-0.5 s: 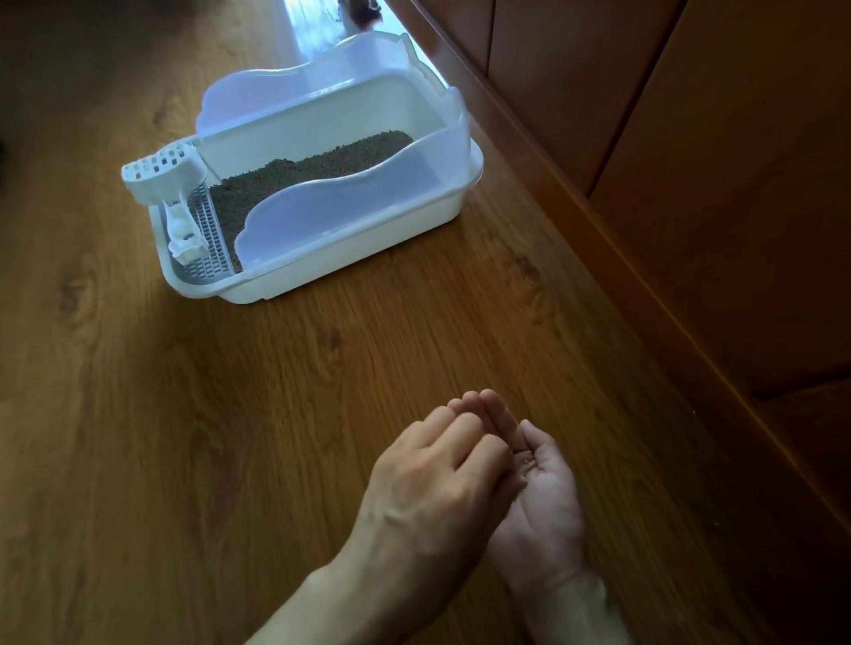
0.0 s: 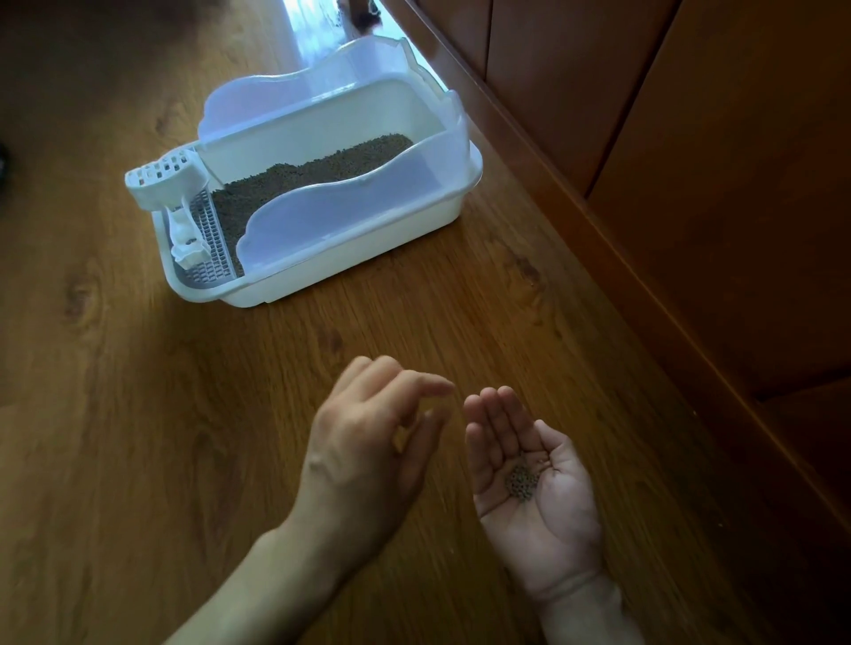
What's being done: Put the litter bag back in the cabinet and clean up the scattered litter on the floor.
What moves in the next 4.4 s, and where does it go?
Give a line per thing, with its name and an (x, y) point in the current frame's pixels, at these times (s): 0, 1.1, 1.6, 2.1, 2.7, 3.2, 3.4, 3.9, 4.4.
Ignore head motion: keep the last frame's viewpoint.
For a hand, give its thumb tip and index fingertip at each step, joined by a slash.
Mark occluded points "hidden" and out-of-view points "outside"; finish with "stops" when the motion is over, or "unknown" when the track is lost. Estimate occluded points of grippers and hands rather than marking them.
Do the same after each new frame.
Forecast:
small pile of grey cat litter pellets: (521, 481) (500, 350) hidden hidden hidden hidden hidden hidden hidden
left hand: (443, 405)/(448, 391) (408, 252)/(399, 228) unknown
right hand: (444, 403)/(398, 386) (515, 296)/(464, 269) unknown

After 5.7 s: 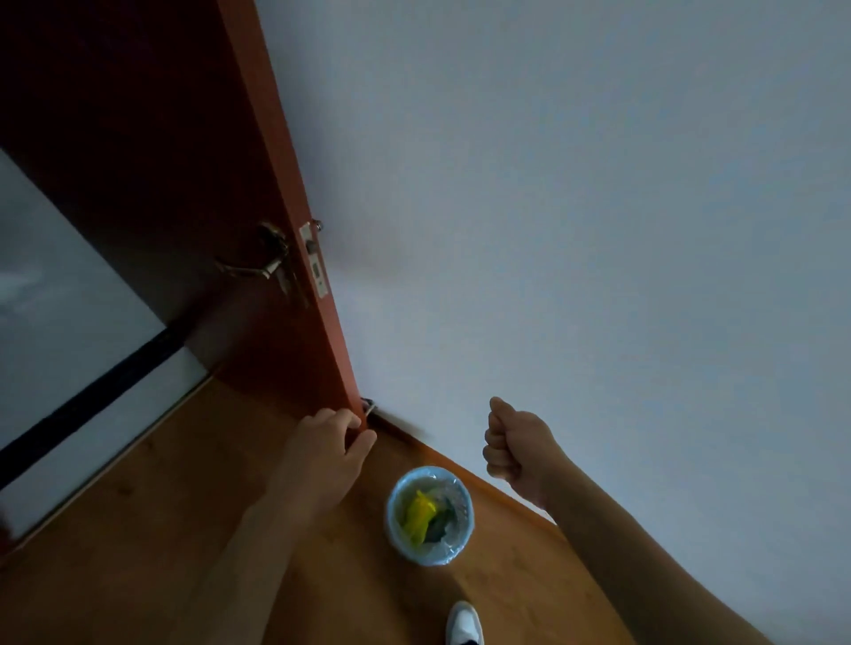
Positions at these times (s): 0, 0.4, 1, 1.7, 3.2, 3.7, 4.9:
left hand: (372, 427)/(361, 419) (404, 462)/(389, 449) (430, 506)/(414, 504) (423, 510)/(419, 515) (415, 521)/(407, 525) (414, 530)/(407, 533) (416, 538)/(409, 541)
right hand: (492, 407)/(516, 431) (529, 433)/(556, 464) (514, 467)/(530, 491) (468, 487)/(473, 492) (441, 503)/(442, 507) (442, 507)/(440, 508) (452, 513)/(449, 510)

